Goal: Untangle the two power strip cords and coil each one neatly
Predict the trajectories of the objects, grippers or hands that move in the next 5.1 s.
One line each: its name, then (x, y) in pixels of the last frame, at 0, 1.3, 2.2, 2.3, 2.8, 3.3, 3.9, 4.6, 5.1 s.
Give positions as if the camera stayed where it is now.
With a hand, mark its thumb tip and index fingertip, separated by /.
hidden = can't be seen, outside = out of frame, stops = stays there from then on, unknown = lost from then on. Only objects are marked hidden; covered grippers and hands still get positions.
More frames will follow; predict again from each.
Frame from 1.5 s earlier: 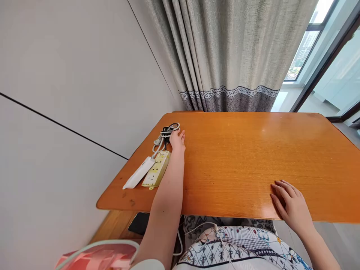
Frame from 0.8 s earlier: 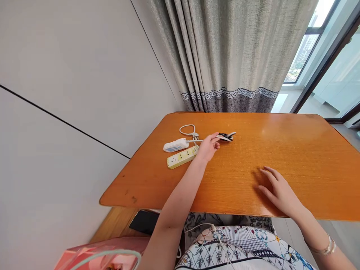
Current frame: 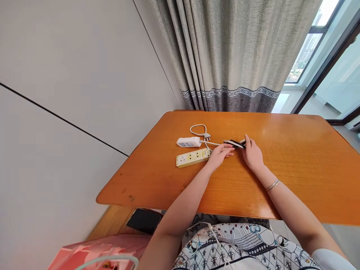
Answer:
white power strip with white cord: (189, 142) (193, 140) (194, 140) (194, 140) (196, 140) (195, 140) (195, 141) (200, 143) (200, 142)
left hand: (232, 147)/(233, 147) (235, 154)/(232, 145) (238, 157)/(238, 163) (240, 161)/(241, 164) (248, 177)/(250, 157) (242, 166)/(245, 151) (238, 165)/(245, 147) (239, 164)/(244, 165) (233, 157)/(236, 158)
right hand: (243, 147)/(245, 135) (241, 148)/(240, 147) (243, 143)/(243, 150) (244, 142)/(243, 148) (251, 142)/(245, 142) (251, 143)/(246, 142) (237, 156)/(235, 154) (262, 141)/(262, 139) (255, 141)/(255, 140)

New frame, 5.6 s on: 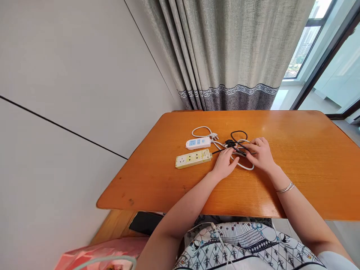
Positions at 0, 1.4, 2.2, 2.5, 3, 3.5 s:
yellow power strip with black cord: (193, 158) (193, 158) (193, 159) (194, 159) (195, 159) (205, 159)
left hand: (238, 157)/(239, 148) (227, 151)/(231, 144) (234, 155)/(230, 148) (230, 148)/(230, 144) (231, 150)/(230, 150) (235, 156)/(234, 152)
right hand: (246, 150)/(242, 146) (264, 139)/(262, 128) (274, 140)/(275, 128) (257, 147)/(260, 133) (279, 144)/(283, 126) (338, 95)/outside

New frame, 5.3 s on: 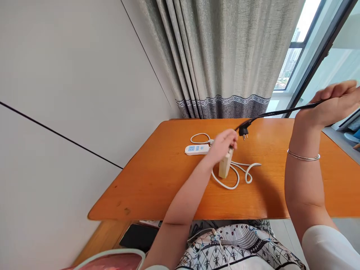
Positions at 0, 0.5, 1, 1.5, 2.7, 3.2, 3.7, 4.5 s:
yellow power strip with black cord: (226, 164) (197, 146) (198, 149) (187, 144) (206, 158) (207, 154) (194, 152) (197, 154)
left hand: (239, 131)/(236, 143) (168, 101)/(175, 119) (172, 104)/(180, 119) (139, 115)/(144, 116) (212, 123)/(213, 132) (195, 113)/(197, 124) (173, 111)/(179, 124) (168, 106)/(173, 130)

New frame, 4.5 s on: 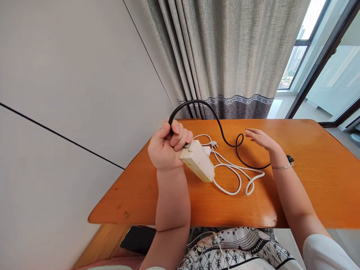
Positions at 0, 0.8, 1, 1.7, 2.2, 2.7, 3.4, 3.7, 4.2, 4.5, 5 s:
yellow power strip with black cord: (197, 160) (184, 155) (180, 153) (186, 158) (202, 159) (213, 161) (215, 158) (218, 166) (219, 168) (220, 170) (226, 179)
left hand: (166, 109)/(171, 134) (115, 127)/(119, 131) (111, 125)/(115, 130) (152, 120)/(161, 124) (191, 118)/(196, 129) (208, 115)/(210, 130) (208, 115)/(212, 124) (229, 131)/(232, 136) (235, 134)/(235, 146) (231, 132)/(233, 146) (219, 120)/(216, 142)
right hand: (243, 131)/(240, 129) (271, 124)/(270, 133) (284, 118)/(278, 126) (290, 126)/(283, 128) (250, 125)/(245, 122) (236, 133)/(231, 131) (225, 155)/(223, 151) (225, 161)/(224, 160) (244, 142)/(240, 129) (241, 136)/(232, 130) (247, 129)/(237, 120)

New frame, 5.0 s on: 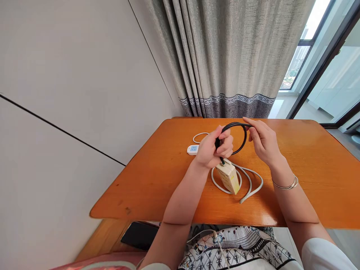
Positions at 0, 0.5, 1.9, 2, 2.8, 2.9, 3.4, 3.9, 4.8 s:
yellow power strip with black cord: (228, 177) (219, 159) (220, 157) (220, 157) (226, 173) (225, 173) stops
left hand: (223, 118)/(220, 140) (189, 109)/(202, 121) (209, 120)/(221, 124) (213, 122)/(222, 126) (237, 136)/(231, 150) (237, 134)/(230, 150) (232, 125)/(227, 146) (237, 128)/(231, 145) (239, 126)/(233, 145)
right hand: (250, 128)/(240, 119) (238, 151)/(232, 132) (223, 168)/(211, 163) (225, 169)/(210, 162) (244, 143)/(236, 123) (245, 141)/(234, 124) (243, 140)/(232, 124) (245, 139)/(234, 129) (246, 131)/(233, 136)

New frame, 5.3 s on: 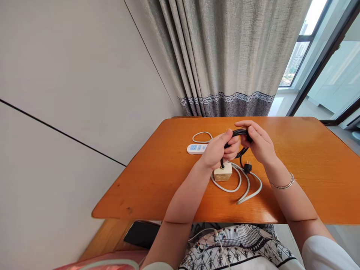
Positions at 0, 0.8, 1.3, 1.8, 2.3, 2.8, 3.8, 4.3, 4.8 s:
yellow power strip with black cord: (223, 172) (211, 159) (212, 162) (221, 168) (224, 170) (219, 165) (213, 158) (221, 143) (239, 139)
left hand: (233, 119)/(228, 144) (166, 101)/(187, 124) (207, 114)/(218, 129) (241, 135)/(237, 149) (245, 134)/(238, 149) (243, 145)/(250, 137) (186, 104)/(187, 127) (180, 104)/(178, 106) (219, 120)/(213, 128)
right hand: (247, 125)/(234, 126) (235, 148)/(227, 135) (229, 153)/(219, 158) (230, 153)/(245, 110) (235, 142)/(241, 128) (238, 138)/(247, 129) (212, 177)/(206, 154) (234, 148)/(226, 137) (244, 135)/(266, 101)

